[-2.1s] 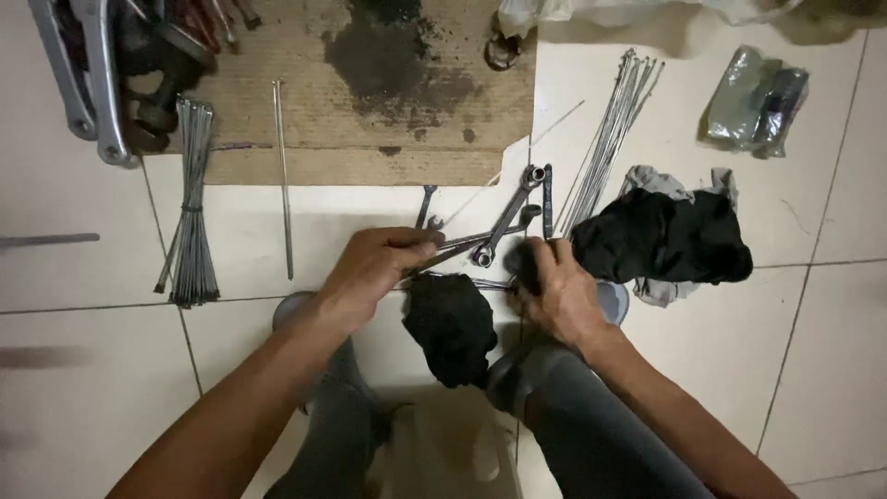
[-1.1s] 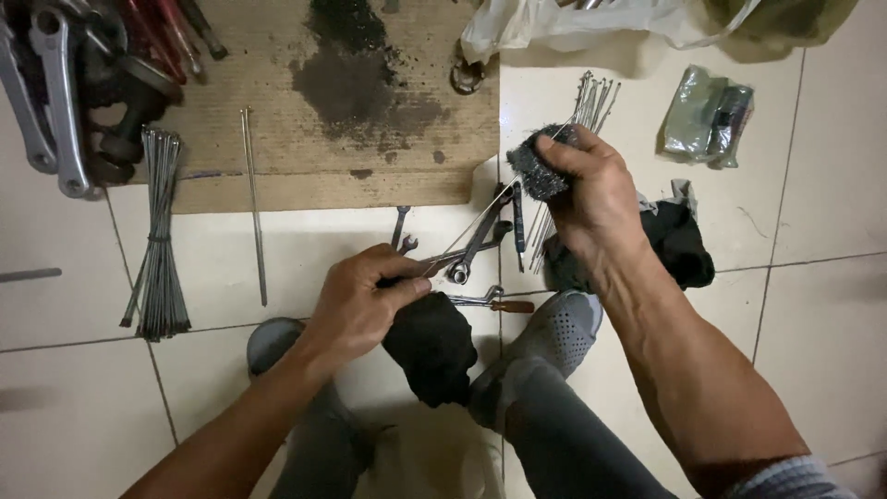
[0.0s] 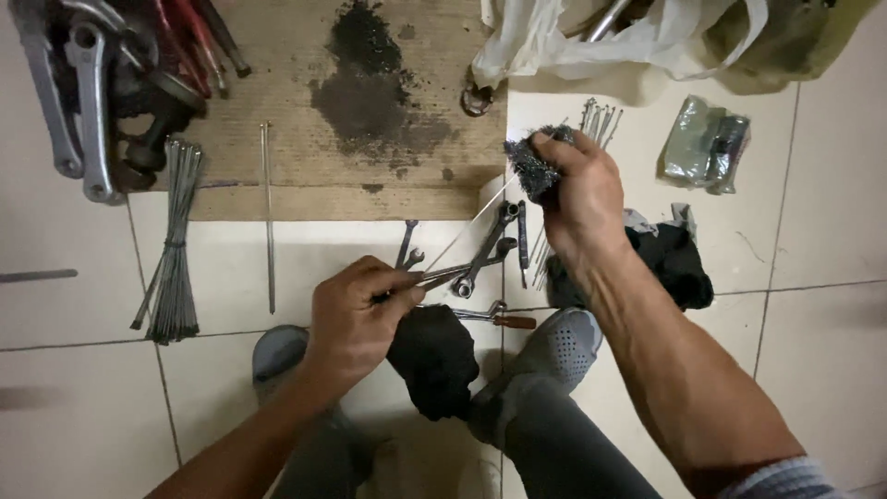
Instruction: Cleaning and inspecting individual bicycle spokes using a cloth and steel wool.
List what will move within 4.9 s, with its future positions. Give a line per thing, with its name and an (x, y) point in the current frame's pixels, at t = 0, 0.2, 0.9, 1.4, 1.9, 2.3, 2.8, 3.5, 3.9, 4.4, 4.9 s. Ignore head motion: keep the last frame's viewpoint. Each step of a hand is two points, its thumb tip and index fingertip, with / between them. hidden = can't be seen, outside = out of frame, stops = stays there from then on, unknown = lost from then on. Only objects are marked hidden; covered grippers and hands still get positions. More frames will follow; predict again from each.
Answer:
thin metal bicycle spoke: (488, 204) (493, 184) (481, 205) (462, 193) (477, 168) (455, 166) (427, 162) (457, 195) (459, 207) (458, 205) (446, 199)
steel wool pad: (539, 164) (482, 216) (538, 156) (453, 219) (455, 225) (456, 223) (458, 220) (461, 213) (453, 232) (448, 230) (450, 214)
left hand: (422, 286)/(419, 282) (422, 283)/(421, 279) (427, 288)/(423, 284) (426, 279)/(419, 270) (436, 261)/(425, 250) (436, 234)/(443, 210) (382, 236)/(386, 230) (416, 250)/(415, 247) (423, 252)/(416, 248) (422, 251)/(414, 248) (415, 246)/(409, 238)
right hand: (534, 130)/(570, 131) (473, 195)/(474, 181) (534, 126)/(541, 115) (444, 199)/(449, 200) (435, 209)/(437, 200) (454, 249)/(443, 233) (467, 206)/(460, 195) (453, 190)/(455, 185) (442, 206)/(446, 199) (442, 207)/(444, 201) (430, 208)/(445, 183)

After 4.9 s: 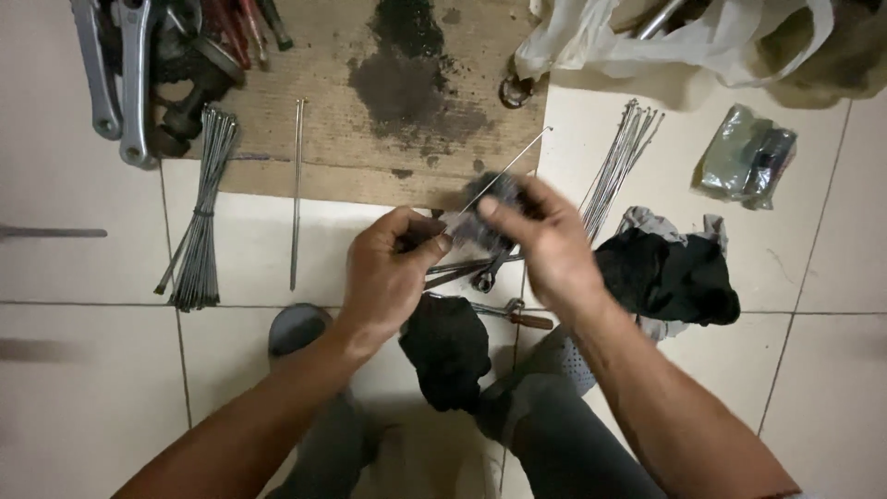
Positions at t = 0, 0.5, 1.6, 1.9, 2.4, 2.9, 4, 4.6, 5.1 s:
thin metal bicycle spoke: (482, 194) (443, 177) (473, 257) (482, 235) (481, 225) (466, 258) (395, 176) (414, 168) (414, 162)
black cloth: (446, 349) (446, 349) (479, 268) (463, 290) (462, 285) (441, 298) (426, 323) (436, 338) (436, 338)
left hand: (446, 239)/(440, 230) (427, 223)/(432, 212) (451, 280)/(453, 270) (446, 271)/(453, 264) (452, 262)/(452, 250) (473, 193)/(468, 183) (382, 111)/(370, 99) (388, 101)/(384, 90) (368, 87)/(374, 69)
right hand: (468, 202)/(483, 178) (453, 314)/(470, 280) (507, 192)/(522, 195) (460, 244)/(475, 229) (465, 236)/(475, 217) (459, 260)/(464, 242) (450, 363)/(459, 345) (463, 262)/(447, 251) (473, 258)/(459, 248)

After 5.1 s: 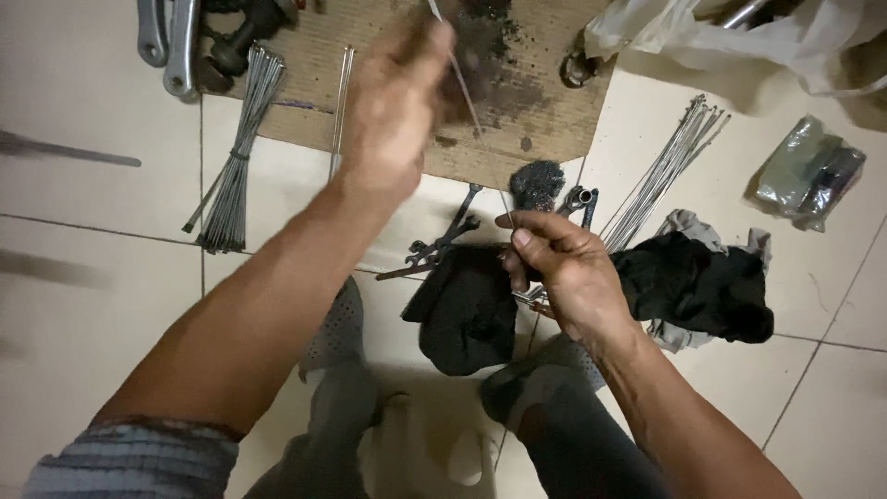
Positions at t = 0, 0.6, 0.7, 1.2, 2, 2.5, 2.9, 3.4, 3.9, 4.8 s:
thin metal bicycle spoke: (475, 125) (464, 136) (461, 139) (458, 136) (457, 139) (454, 134) (467, 134) (487, 140) (473, 146) (451, 140)
left hand: (444, 33)/(450, 15) (419, 5)/(428, 23) (416, 10)/(434, 12) (402, 5)/(419, 11) (401, 11)/(420, 18) (397, 11)/(414, 12) (462, 112)/(468, 88) (504, 166)/(501, 161) (486, 166)/(489, 162) (457, 153)/(463, 151)
right hand: (517, 236)/(503, 224) (510, 222)/(497, 215) (508, 226)/(496, 217) (504, 222)/(493, 206) (498, 220)/(485, 206) (497, 218)/(480, 206) (497, 221)/(485, 207) (515, 204)/(504, 225) (502, 217)/(497, 224) (489, 227)/(478, 219)

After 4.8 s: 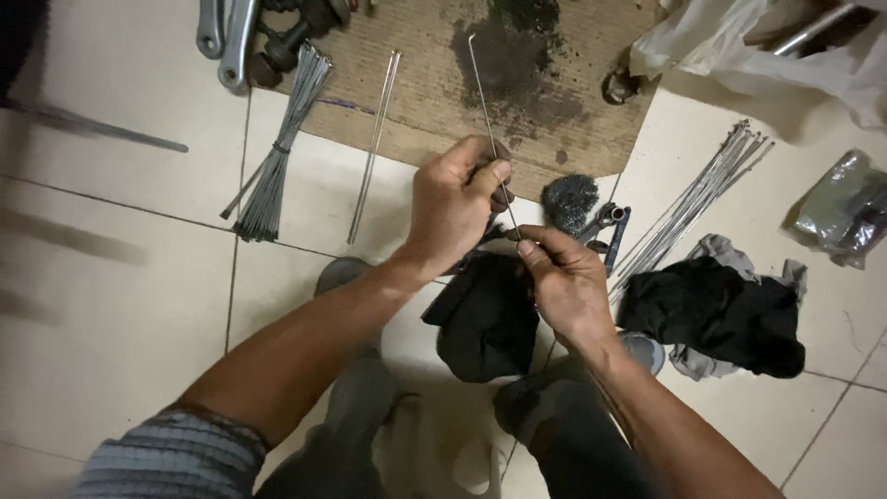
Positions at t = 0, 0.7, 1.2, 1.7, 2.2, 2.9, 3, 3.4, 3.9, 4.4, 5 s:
thin metal bicycle spoke: (495, 150) (494, 145) (501, 148) (491, 154) (493, 151) (500, 151) (502, 150) (502, 140) (497, 148) (447, 157) (372, 147)
left hand: (500, 162)/(506, 161) (522, 208)/(506, 169) (530, 226)/(518, 187) (509, 176)/(504, 165) (516, 190)/(515, 183) (517, 167)/(513, 162) (516, 169)/(515, 165) (517, 184)/(516, 180) (517, 189)/(518, 187) (465, 165)/(462, 162) (373, 159)/(363, 151)
right hand: (524, 238)/(513, 229) (531, 236)/(518, 228) (527, 236)/(517, 228) (522, 240)/(514, 231) (520, 232)/(523, 261) (516, 242)/(505, 225) (519, 244)/(511, 232) (508, 246)/(501, 239) (517, 239)/(514, 256) (496, 267)/(493, 251) (653, 236)/(669, 244)

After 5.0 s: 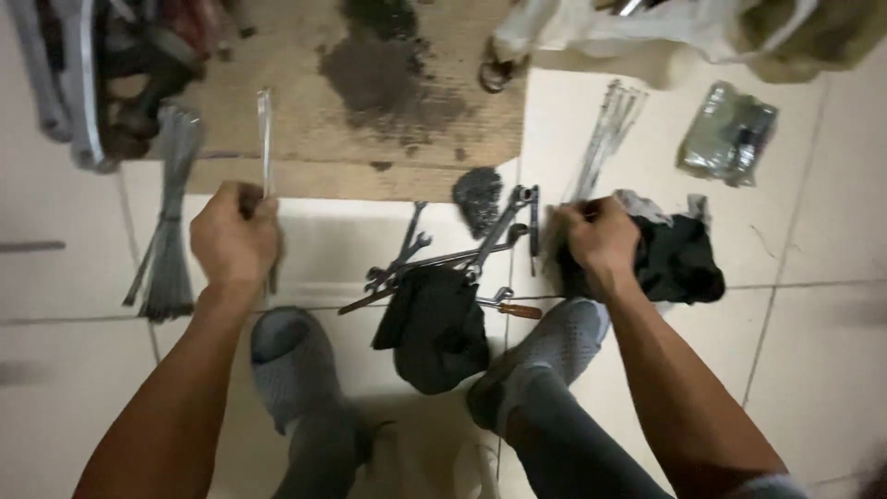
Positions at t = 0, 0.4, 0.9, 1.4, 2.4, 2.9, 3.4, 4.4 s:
thin metal bicycle spoke: hidden hidden hidden (586, 182) (465, 233) (447, 193) (457, 190) (492, 208)
steel wool pad: (477, 198) (477, 198) (477, 198) (477, 198) (477, 198) (477, 198) (499, 201) (533, 159)
left hand: (271, 203)/(259, 198) (278, 207)/(263, 203) (273, 203)/(263, 199) (314, 205)/(305, 200) (404, 233)/(406, 210) (415, 226)/(422, 224) (425, 226)/(431, 226) (449, 246)/(459, 253)
right hand: (565, 207)/(582, 210) (566, 215)/(579, 214) (576, 218)/(578, 218) (576, 214)/(579, 207) (515, 225)/(498, 229) (485, 223)/(518, 175) (504, 206)/(504, 172) (538, 145)/(538, 138)

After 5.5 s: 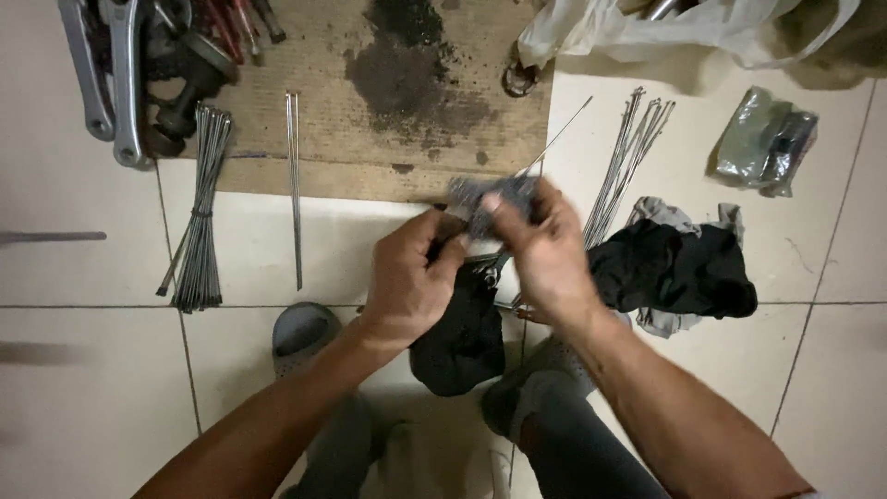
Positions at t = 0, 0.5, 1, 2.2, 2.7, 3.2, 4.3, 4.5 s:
thin metal bicycle spoke: (516, 177) (513, 213) (477, 265) (410, 185) (410, 180) (398, 185) (415, 187) (419, 165)
steel wool pad: (492, 204) (533, 182) (490, 237) (426, 303) (428, 303) (439, 298) (444, 234) (444, 234)
left hand: (459, 230)/(466, 228) (450, 185)/(457, 196) (504, 186)/(506, 182) (391, 95)/(389, 84) (393, 86)/(394, 72) (373, 76)/(371, 75) (377, 103)/(378, 96) (379, 91)/(382, 75)
right hand: (479, 198)/(501, 181) (514, 170)/(529, 165) (472, 235)/(478, 218) (429, 307)/(447, 302) (418, 304)/(429, 290) (435, 304)/(448, 287) (460, 263)/(445, 260) (458, 251)/(444, 245)

